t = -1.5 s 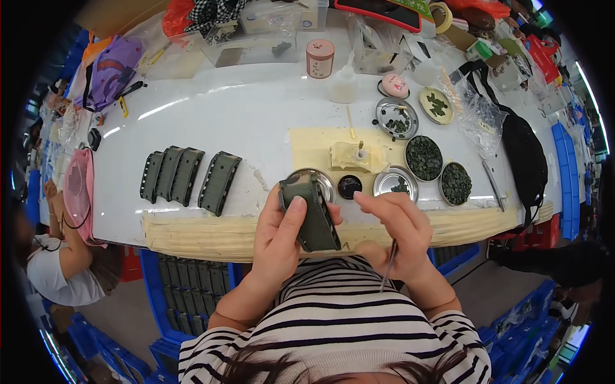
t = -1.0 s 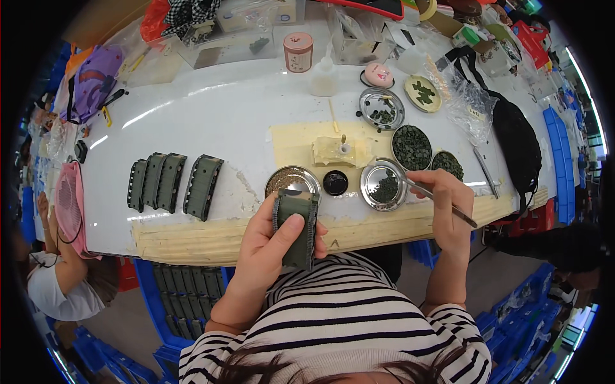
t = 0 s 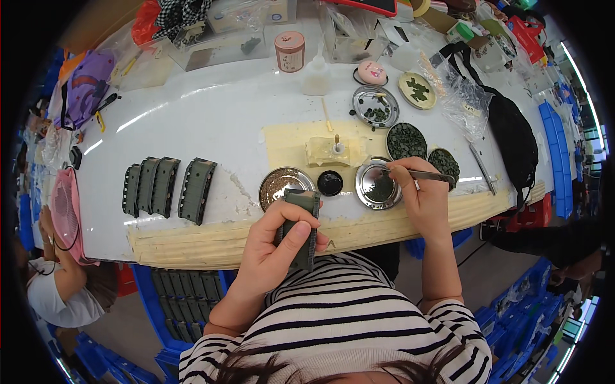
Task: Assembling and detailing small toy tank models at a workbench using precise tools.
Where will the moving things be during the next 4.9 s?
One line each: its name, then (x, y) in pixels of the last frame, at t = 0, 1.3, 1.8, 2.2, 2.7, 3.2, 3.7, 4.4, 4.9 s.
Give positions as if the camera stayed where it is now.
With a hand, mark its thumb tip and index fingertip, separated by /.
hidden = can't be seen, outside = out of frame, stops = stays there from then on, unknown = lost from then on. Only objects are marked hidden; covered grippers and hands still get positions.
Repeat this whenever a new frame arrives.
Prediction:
green toy tank hull: (300, 228) (313, 228) (312, 230) (312, 230) (313, 230) (299, 226) (269, 210) (256, 200) (270, 202)
metal tweezers: (416, 174) (385, 242) (378, 247) (375, 249) (374, 248) (405, 197) (381, 192) (402, 209) (372, 219)
left hand: (305, 224)/(313, 220) (306, 206)/(319, 223) (303, 203)/(320, 221) (300, 204)/(320, 219) (301, 204)/(321, 218) (301, 224)/(295, 184) (265, 227)/(239, 182) (248, 196)/(250, 170) (267, 197)/(262, 173)
right hand: (395, 168)/(394, 166) (339, 255)/(333, 225) (335, 259)/(328, 227) (335, 261)/(330, 224) (335, 259)/(329, 225) (378, 189)/(364, 187) (352, 188)/(349, 182) (366, 201)/(360, 192) (336, 222)/(323, 209)

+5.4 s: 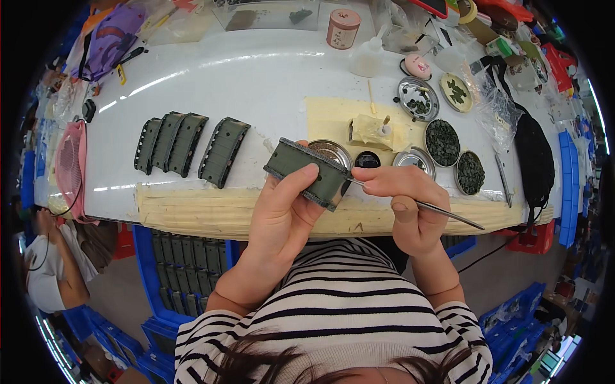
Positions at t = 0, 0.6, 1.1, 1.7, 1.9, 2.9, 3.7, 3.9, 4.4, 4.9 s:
metal tweezers: (415, 204) (411, 216) (411, 232) (409, 234) (409, 234) (411, 237) (420, 230) (412, 231) (409, 233) (406, 236)
left hand: (310, 166)/(306, 144) (307, 169)/(311, 147) (310, 173)/(312, 143) (309, 175)/(314, 145) (312, 174)/(310, 144) (315, 176)/(317, 145) (311, 164)/(298, 123) (314, 168)/(303, 126) stops
right hand: (379, 198)/(370, 185) (370, 205)/(366, 189) (373, 220)/(375, 202) (369, 227)/(373, 206) (370, 226)/(372, 204) (375, 229)/(376, 210) (389, 237)/(387, 203) (373, 231)/(377, 202) stops

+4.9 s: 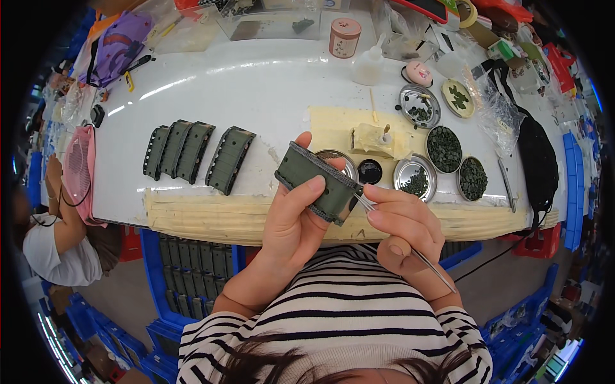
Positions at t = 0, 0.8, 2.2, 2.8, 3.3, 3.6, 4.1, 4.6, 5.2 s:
green toy tank hull: (318, 182) (310, 156) (312, 178) (308, 182) (306, 187) (306, 191) (307, 193) (306, 166) (274, 160)
metal tweezers: (405, 242) (416, 254) (395, 248) (417, 238) (412, 242) (409, 245) (407, 250) (425, 244) (400, 194)
left hand: (317, 180)/(305, 138) (268, 146)/(320, 149) (267, 170)/(292, 151) (263, 181)/(288, 133) (286, 201)/(267, 133) (291, 207)/(267, 136) (291, 215)/(266, 139) (266, 156)/(308, 138) (223, 167)/(255, 128)
right hand: (372, 237)/(373, 211) (377, 279)/(379, 222) (351, 247)/(364, 212) (379, 269)/(375, 214) (374, 242)/(371, 215) (377, 239)/(373, 214) (378, 246)/(372, 220) (399, 273)/(391, 217) (363, 194)/(358, 185)

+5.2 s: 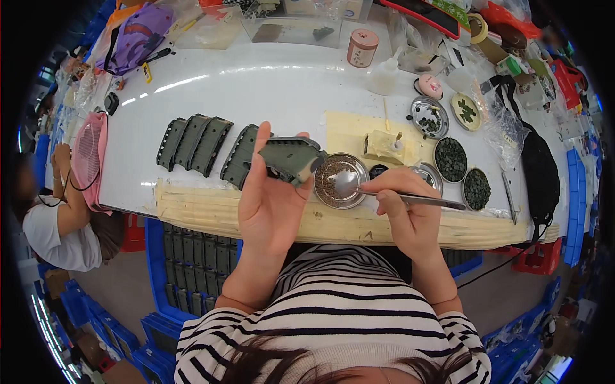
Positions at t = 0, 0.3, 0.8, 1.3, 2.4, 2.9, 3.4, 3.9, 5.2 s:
green toy tank hull: (291, 158) (269, 167) (270, 169) (310, 187) (345, 202) (346, 202) (347, 202) (347, 203) (305, 177)
metal tweezers: (408, 198) (377, 184) (370, 183) (397, 206) (407, 213) (407, 212) (408, 211) (408, 210) (421, 197)
left hand: (243, 161)/(274, 127) (260, 163)/(261, 132) (271, 167)/(253, 132) (308, 172)/(319, 182) (329, 169)/(347, 192) (329, 169)/(346, 192) (329, 169)/(346, 191) (329, 169)/(346, 193) (305, 174)/(293, 142)
right hand: (374, 196)/(370, 187) (352, 184)/(354, 178) (344, 185)/(345, 178) (356, 206)/(358, 186) (367, 215)/(365, 191) (367, 212)/(366, 190) (368, 208)/(365, 189) (370, 208)/(369, 189) (400, 183)/(397, 182)

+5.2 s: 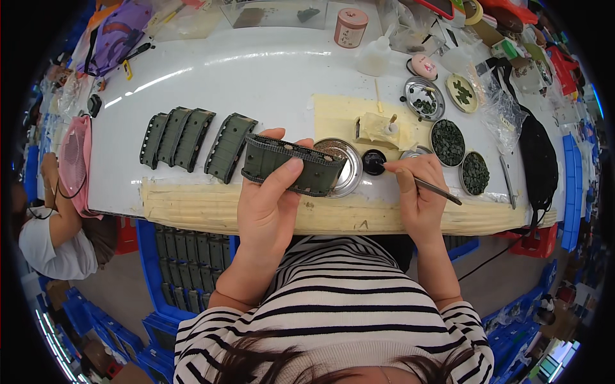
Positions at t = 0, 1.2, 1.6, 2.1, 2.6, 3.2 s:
green toy tank hull: (293, 166) (319, 158) (319, 156) (320, 155) (319, 156) (324, 161)
metal tweezers: (419, 182) (431, 213) (427, 210) (424, 207) (422, 205) (416, 239)
left hand: (292, 163)/(279, 129) (302, 149)/(312, 126) (305, 148)/(309, 124) (301, 148)/(315, 127) (300, 150)/(316, 128) (298, 153)/(317, 123)
right hand: (396, 168)/(392, 167) (404, 208)/(391, 194) (397, 204)/(383, 193) (396, 201)/(379, 188) (393, 200)/(377, 187) (389, 241)/(371, 210)

